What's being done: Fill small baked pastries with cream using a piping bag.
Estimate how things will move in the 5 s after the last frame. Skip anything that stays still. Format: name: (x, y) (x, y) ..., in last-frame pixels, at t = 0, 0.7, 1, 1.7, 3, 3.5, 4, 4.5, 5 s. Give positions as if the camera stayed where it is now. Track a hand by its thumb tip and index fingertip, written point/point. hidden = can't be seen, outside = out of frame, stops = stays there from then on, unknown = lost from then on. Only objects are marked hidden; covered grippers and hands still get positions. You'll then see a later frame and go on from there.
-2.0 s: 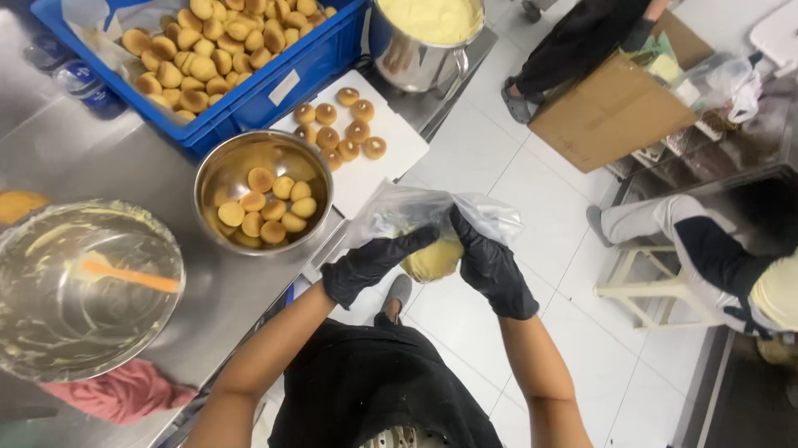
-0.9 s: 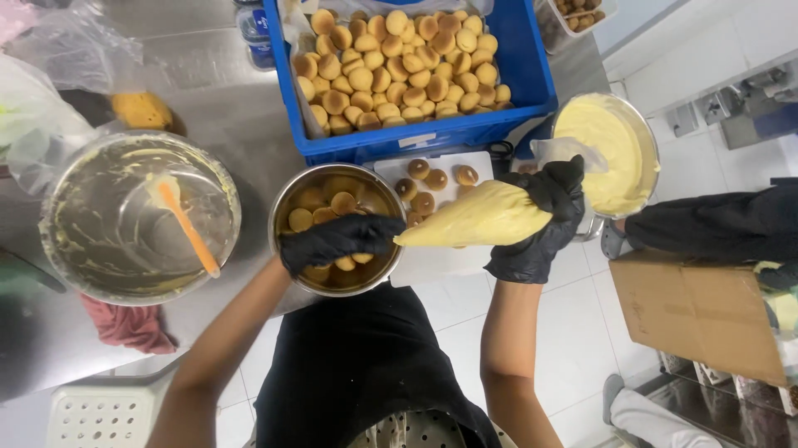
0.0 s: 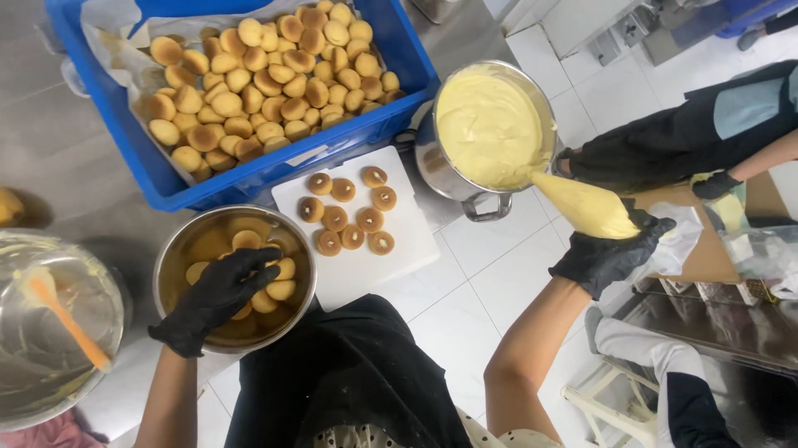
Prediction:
cream-filled piping bag: (594, 208) (579, 215) (583, 218) (589, 219) (455, 224) (473, 245) (415, 254) (445, 250) (429, 255)
small round pastry: hidden hidden hidden hidden hidden hidden (261, 256) (315, 281) (311, 288)
left hand: (275, 276)/(279, 254) (256, 291)/(256, 280) (254, 296)/(253, 288) (270, 285)/(270, 266) (443, 258)/(446, 211) (291, 256)/(260, 259) (269, 260)/(264, 234) (343, 309)/(319, 250) (345, 308)/(310, 260)
right hand: (670, 224)/(643, 214) (662, 228)/(655, 214) (659, 236)/(678, 218) (684, 244)/(707, 233) (532, 193)/(494, 160) (572, 217)/(519, 233) (509, 199)/(482, 238) (570, 219)/(531, 258) (556, 208)/(511, 260)

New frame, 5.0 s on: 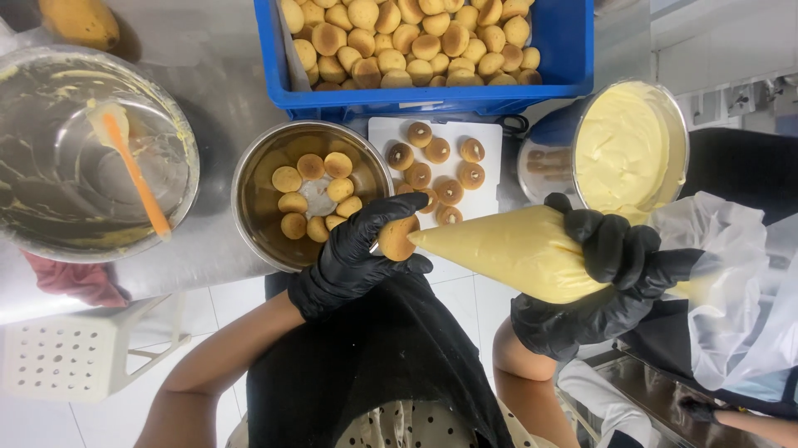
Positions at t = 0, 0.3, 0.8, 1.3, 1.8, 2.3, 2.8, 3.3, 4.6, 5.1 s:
cream-filled piping bag: (526, 251) (516, 251) (503, 238) (500, 222) (506, 220) (510, 214) (574, 237) (666, 290) (535, 251) (525, 253)
small round pastry: (399, 238) (407, 235) (401, 226) (399, 214) (406, 210) (416, 207) (454, 217) hidden (461, 157) (461, 157)
small round pastry: hidden hidden hidden hidden hidden hidden hidden hidden (406, 248) (423, 242)
left hand: (423, 270)/(412, 210) (433, 267)/(426, 196) (423, 244)/(413, 187) (435, 238)/(413, 174) (439, 238)/(421, 172) (442, 239)/(432, 171) (447, 252)/(468, 190) (442, 168)/(465, 136) (393, 259)/(428, 214) (411, 257)/(452, 212)
right hand: (700, 260)/(626, 291) (698, 260)/(611, 298) (664, 241)/(585, 271) (606, 219)/(589, 240) (605, 227)/(588, 218) (610, 204)/(602, 211) (688, 222)/(663, 248) (706, 322)/(737, 305) (694, 259)/(707, 256) (706, 268)/(604, 294)

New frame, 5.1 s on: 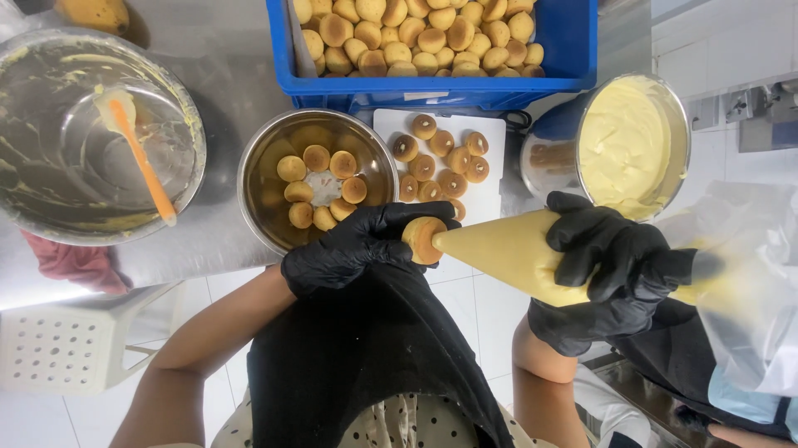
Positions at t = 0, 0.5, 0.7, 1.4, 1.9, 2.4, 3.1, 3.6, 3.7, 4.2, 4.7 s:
cream-filled piping bag: (524, 253) (517, 243) (520, 241) (518, 235) (556, 242) (574, 245) (661, 239) (609, 247) (629, 257) (622, 261) (763, 393)
small round pastry: (424, 240) (426, 234) (429, 232) (430, 228) (447, 241) (480, 247) (460, 205) hidden hidden hidden (434, 215)
left hand: (412, 255)/(452, 212) (414, 253)/(450, 207) (414, 253)/(451, 207) (426, 244)/(453, 202) (446, 266)/(473, 209) (461, 279)/(493, 223) (455, 234)/(460, 181) (423, 225)/(444, 205) (426, 214)/(447, 204) (442, 214)/(465, 200) (341, 164)/(359, 139)
right hand: (702, 269)/(602, 294) (607, 260)/(599, 257) (587, 256)/(584, 249) (600, 236)/(578, 255) (733, 218)/(651, 277) (694, 227)/(658, 272) (741, 292)/(768, 281) (700, 281)/(686, 267) (714, 294)/(697, 280) (663, 292)/(649, 264) outside

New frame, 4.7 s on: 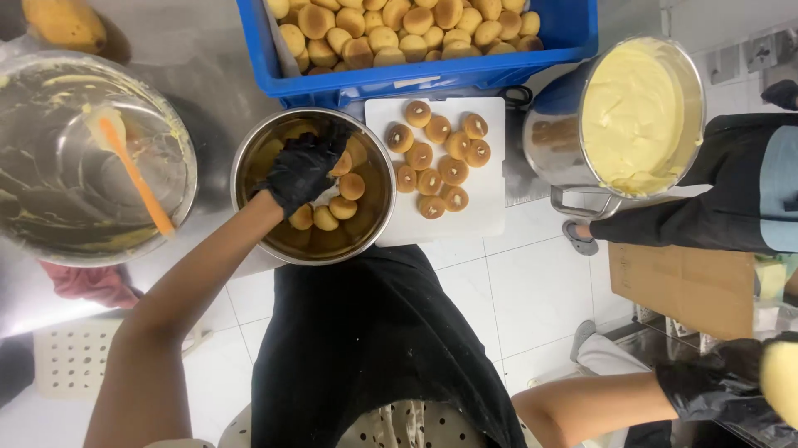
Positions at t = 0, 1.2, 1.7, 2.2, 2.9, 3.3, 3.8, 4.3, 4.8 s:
cream-filled piping bag: (781, 380) (531, 247) (509, 243) (503, 224) (384, 156) (399, 137) (417, 160) (424, 166) (426, 163)
small round pastry: hidden (414, 236) (419, 235) (416, 222) (341, 181) (346, 179) (366, 192) (371, 194) (373, 192)
left hand: (328, 165)/(344, 139) (421, 263)/(421, 203) (427, 260)/(425, 201) (425, 248)/(421, 190) (336, 197)/(326, 150) (354, 202)/(352, 153) (373, 216)/(372, 163) (381, 225)/(375, 162) (381, 225)/(377, 161)
right hand: outside (685, 263)/(715, 257) (694, 265)/(592, 283) (630, 205)/(590, 235) (403, 116)/(394, 142) (449, 41)/(408, 66) (474, 84)/(437, 119) (508, 88)/(476, 120) (514, 77)/(481, 112)

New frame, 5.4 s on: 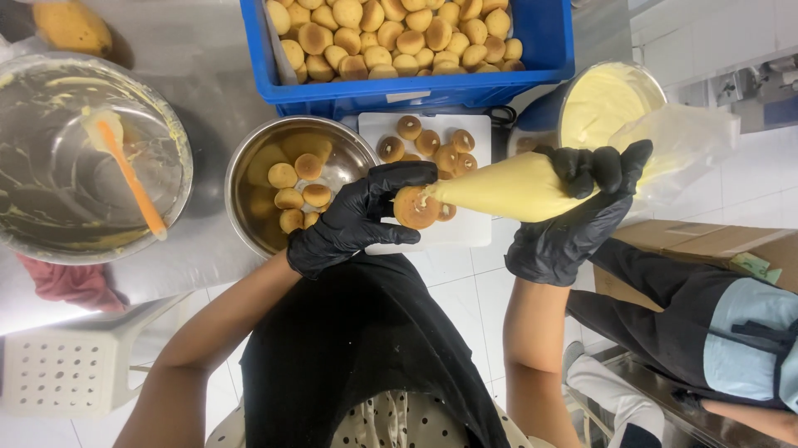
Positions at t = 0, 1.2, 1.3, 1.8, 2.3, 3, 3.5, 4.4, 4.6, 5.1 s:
cream-filled piping bag: (517, 188) (648, 363) (650, 359) (573, 277) (514, 235) (495, 239) (479, 238) (373, 183) (345, 171) (353, 158)
small round pastry: (416, 207) (464, 187) stops
small round pastry: hidden hidden hidden hidden (367, 204) (409, 235) (417, 234) (347, 199) (333, 186) (325, 179)
left hand: (415, 243)/(427, 172) (458, 201)/(476, 164) (465, 184)/(478, 153) (315, 195)/(323, 184) (378, 235)/(386, 181) (427, 267)/(424, 188) (436, 252)/(428, 189) (370, 210)/(358, 166) (345, 198)/(340, 165) (339, 200)/(337, 163)
right hand: (642, 168)/(641, 147) (682, 409)/(708, 370) (652, 340)/(713, 375) (641, 290)/(633, 270) (604, 218)/(586, 241) (656, 243)/(570, 260) (621, 227)/(535, 267) (385, 157)/(383, 131) (355, 151)/(343, 129) (368, 124)/(368, 98)

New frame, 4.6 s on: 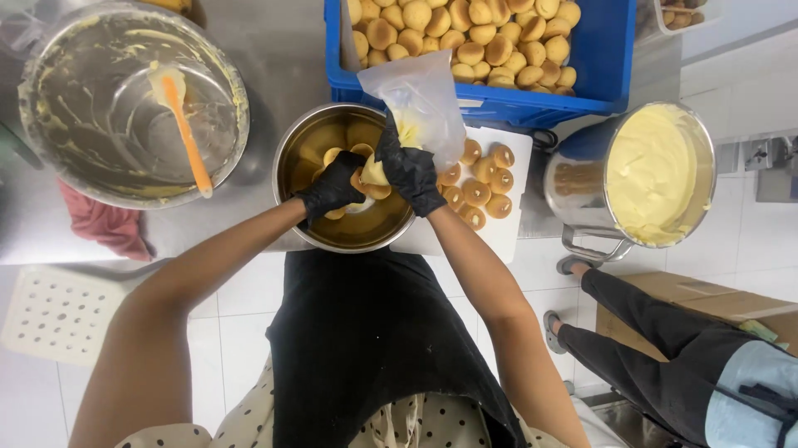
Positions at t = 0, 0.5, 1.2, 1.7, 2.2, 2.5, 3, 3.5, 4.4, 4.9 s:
cream-filled piping bag: (379, 168) (389, 157) (511, 185) (472, 207) (466, 213) (463, 213) (458, 210) (445, 202) (526, 218) (525, 224)
small round pastry: (360, 180) (357, 172) (370, 192) (386, 220) (401, 222) (400, 216) (399, 211) (390, 203) (413, 211) (437, 211)
left hand: (370, 193)/(372, 161) (366, 195)/(371, 159) (371, 222)/(392, 152) (394, 237)/(412, 166) (393, 247)/(412, 167) (392, 243)/(410, 163) (395, 241)/(411, 160) (408, 225)/(408, 157) (407, 233)/(431, 187) (418, 217)/(451, 196)
right hand: (393, 150)/(386, 127) (410, 126)/(415, 101) (603, 153)/(578, 122) (614, 169)/(542, 206) (608, 175)/(529, 220) (593, 170)/(522, 227) (560, 160)/(506, 221) (473, 176)/(474, 200) (655, 207)/(649, 199) (648, 197)/(609, 243)

